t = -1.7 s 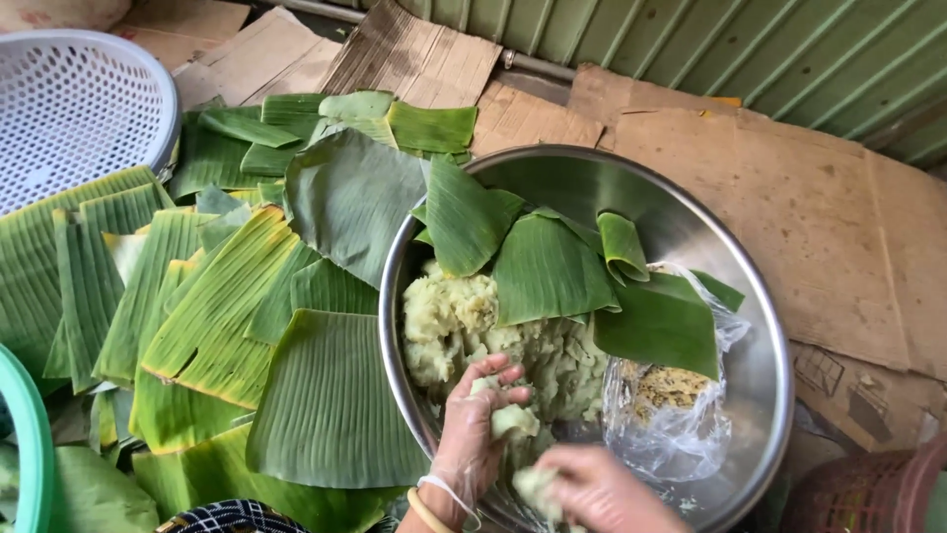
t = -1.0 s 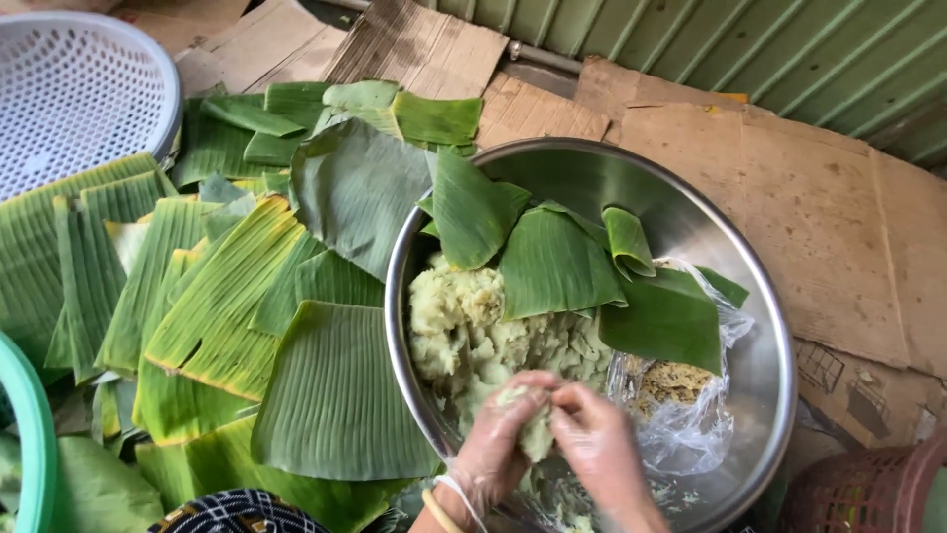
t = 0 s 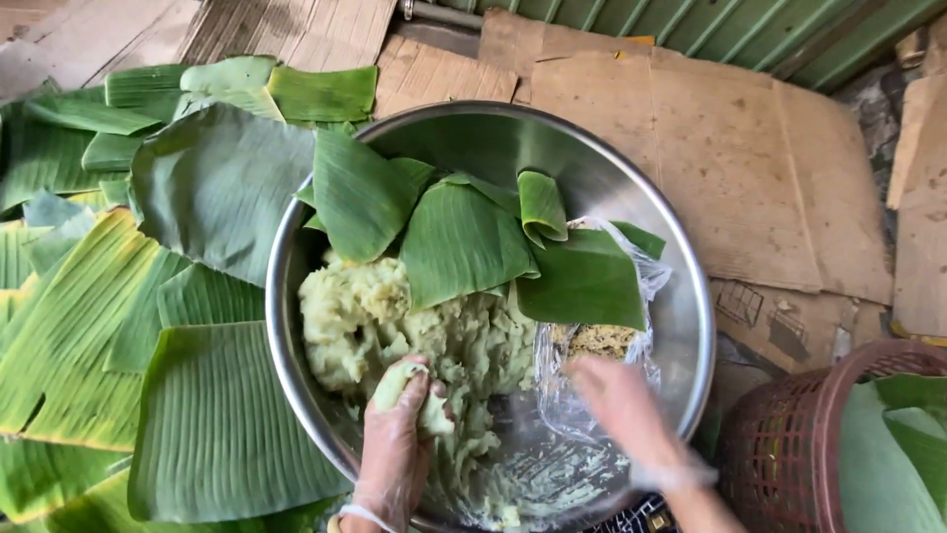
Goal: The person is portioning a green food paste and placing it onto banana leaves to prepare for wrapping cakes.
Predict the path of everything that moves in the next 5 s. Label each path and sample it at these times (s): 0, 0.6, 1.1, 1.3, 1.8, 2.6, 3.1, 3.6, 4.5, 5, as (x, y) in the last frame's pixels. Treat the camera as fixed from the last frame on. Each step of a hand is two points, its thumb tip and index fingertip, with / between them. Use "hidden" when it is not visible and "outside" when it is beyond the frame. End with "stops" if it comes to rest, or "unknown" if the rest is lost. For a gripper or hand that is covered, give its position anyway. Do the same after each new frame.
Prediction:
pale green dough portion: (411, 397) (424, 388) (435, 390) (445, 389) (436, 397) (436, 399) (437, 384) (437, 399) (454, 422) (477, 442)
left hand: (423, 374)/(426, 363) (445, 378)/(438, 361) (448, 387)/(452, 363) (454, 373)/(457, 355) (402, 359)/(449, 352) (428, 374)/(444, 355) (421, 386)/(438, 342) (423, 368)/(437, 342) (423, 385)/(458, 337) (332, 240)/(324, 229)
right hand: (566, 386)/(553, 374) (570, 393)/(553, 357) (585, 373)/(580, 372) (591, 360)/(588, 342) (448, 405)/(438, 370) (576, 392)/(579, 355) (479, 393)/(483, 330) (458, 406)/(480, 336) (447, 453)/(472, 384) unknown

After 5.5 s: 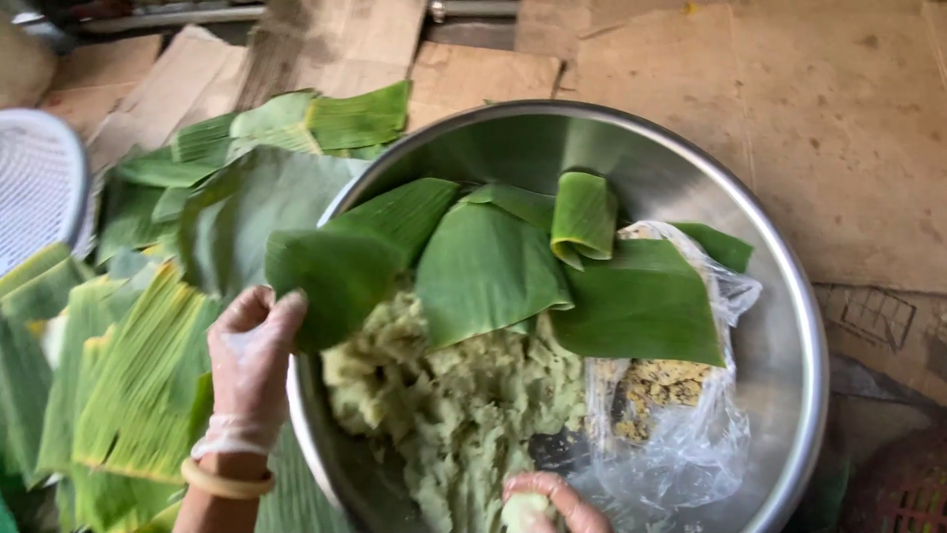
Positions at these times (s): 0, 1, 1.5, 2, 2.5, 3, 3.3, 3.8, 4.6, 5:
pale green dough portion: (527, 514) (415, 467) (414, 492) hidden hidden hidden hidden hidden hidden hidden
dark green banana leaf piece: (334, 281) (424, 409) (451, 432) (493, 465) (516, 444) (477, 434) (470, 436) (468, 427) (446, 473) (446, 442)
left hand: (298, 299)/(278, 331) (337, 432)/(395, 398) (356, 445)/(423, 386) (449, 421)/(500, 417) (472, 441)/(499, 440) (397, 417)/(440, 409) (400, 430)/(449, 408) (396, 413)/(452, 411) (403, 454)/(440, 483) (393, 451)/(446, 436)
right hand: (531, 518)/(507, 493) (437, 518)/(404, 431) (438, 521)/(454, 402) (491, 492)/(479, 422) (511, 487)/(498, 430) outside/(431, 517) outside/(486, 529) outside/(450, 493) (436, 511)/(540, 378) outside/(495, 417)

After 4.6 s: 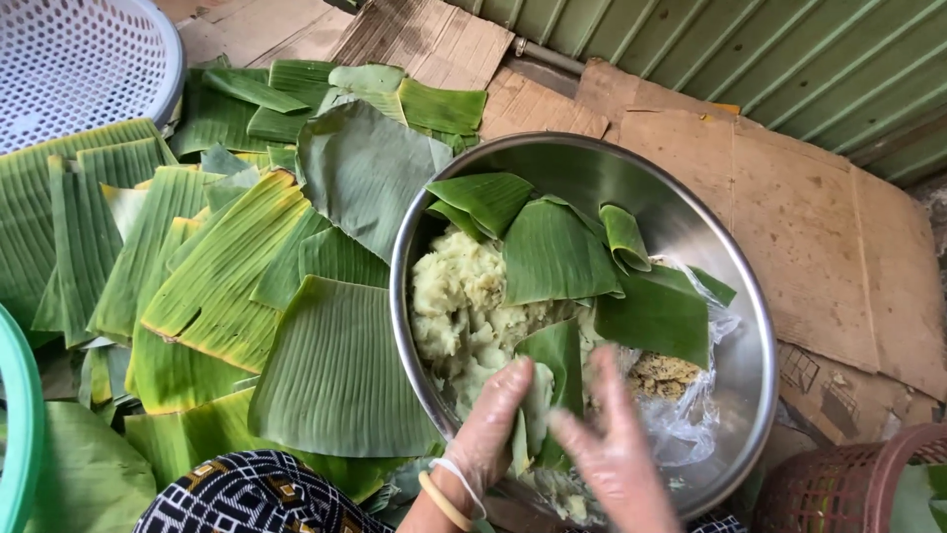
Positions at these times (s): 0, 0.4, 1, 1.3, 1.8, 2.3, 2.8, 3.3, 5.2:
dark green banana leaf piece: (547, 388) (538, 370) (523, 406) (487, 379) (495, 385) (522, 399) (517, 393) (499, 373) hidden
left hand: (532, 362)/(537, 396) (525, 357)/(540, 366) (518, 351)/(522, 356) (472, 347)/(477, 340) (475, 340)/(495, 382) (527, 365)/(533, 362) (532, 360)/(534, 373) (507, 348)/(503, 360) outside
right hand: (548, 408)/(614, 338) (519, 422)/(559, 367) (524, 408)/(510, 401) (499, 421)/(498, 409) (501, 423)/(501, 405) (545, 404)/(520, 393) (541, 409)/(518, 386) (518, 408)/(515, 379) (508, 450)/(534, 482)

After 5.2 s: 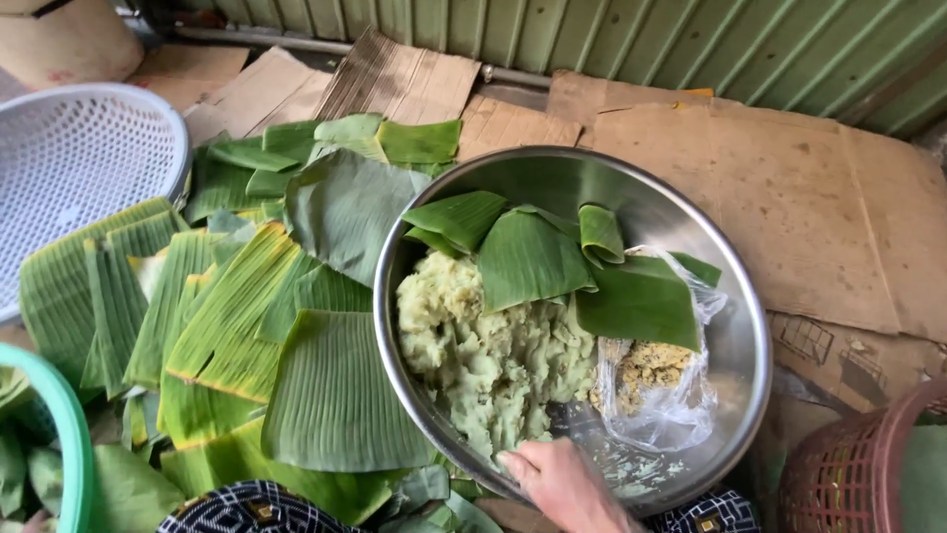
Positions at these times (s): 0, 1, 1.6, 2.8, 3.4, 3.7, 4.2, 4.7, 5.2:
pale green dough portion: hidden (547, 495) (471, 382) (477, 386) (493, 393) (494, 391) (500, 389) (503, 389) (508, 400)
left hand: outside (471, 349)/(479, 335) (446, 350)/(480, 333) (486, 359)/(495, 363) (503, 389)/(502, 355) (509, 381)/(506, 359) (523, 384)/(508, 349) (522, 381)/(509, 351) (519, 385)/(526, 364)
right hand: (502, 462)/(529, 491) (527, 497)/(537, 502) (463, 428)/(467, 363) (654, 408)/(637, 385) (620, 408)/(606, 403) (603, 419)/(601, 408) (634, 413)/(636, 416) (621, 404)/(609, 403) (634, 419)/(616, 416)

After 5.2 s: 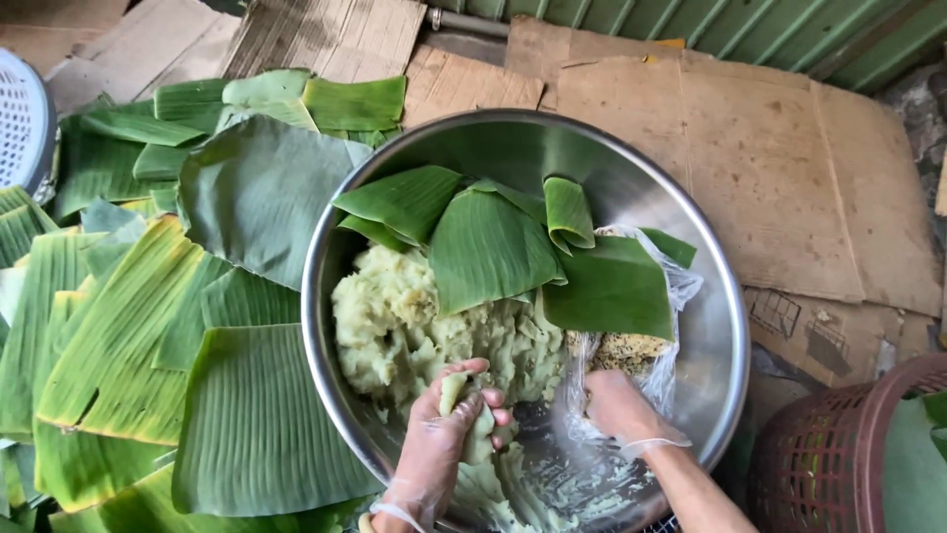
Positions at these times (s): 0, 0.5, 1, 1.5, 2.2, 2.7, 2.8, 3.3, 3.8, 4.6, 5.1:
left hand: (478, 394)/(485, 368) (468, 383)/(473, 363) (458, 369)/(477, 354) (455, 375)/(469, 356) (457, 373)/(473, 356) (460, 372)/(474, 356) (459, 372)/(473, 358) (461, 376)/(476, 358) (429, 364)/(483, 359) (425, 366)/(444, 358) (434, 386)/(455, 385)
right hand: (603, 409)/(584, 406) (629, 378)/(623, 355) (613, 412)/(609, 407) (582, 397)/(575, 390) (614, 476)/(580, 436) (599, 396)/(573, 375) (593, 402)/(573, 386) (648, 414)/(640, 400) (586, 407)/(570, 381) (522, 402)/(523, 361) (469, 409)/(486, 346)

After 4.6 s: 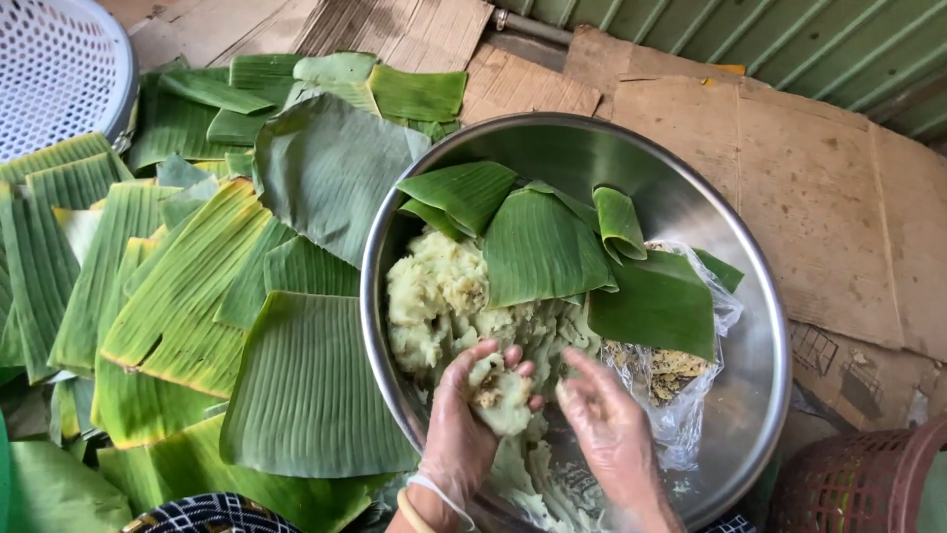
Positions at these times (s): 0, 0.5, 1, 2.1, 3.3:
pale green dough portion: (500, 395) (498, 400) (515, 416) (523, 398) (499, 404)
left hand: (474, 351)/(492, 346) (485, 370)/(505, 372) (515, 361)/(546, 367) (495, 368)/(505, 330) (507, 392)/(504, 360)
right hand: (567, 396)/(568, 357) (524, 395)/(535, 339) (551, 379)/(523, 369) (528, 386)/(542, 339) (518, 425)/(536, 365)

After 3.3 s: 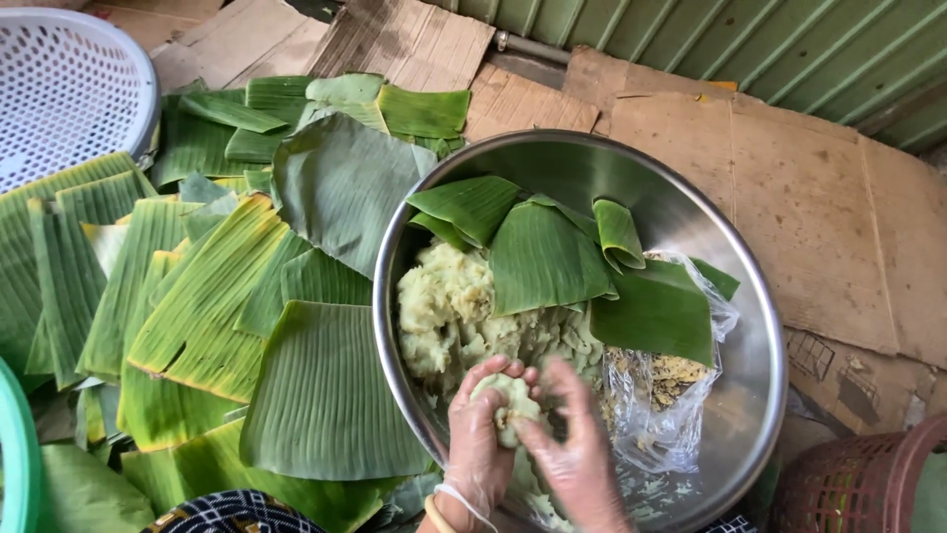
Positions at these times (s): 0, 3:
dark green banana leaf piece: (468, 207) (504, 336)
left hand: (513, 395)/(510, 363) (494, 343)/(473, 335)

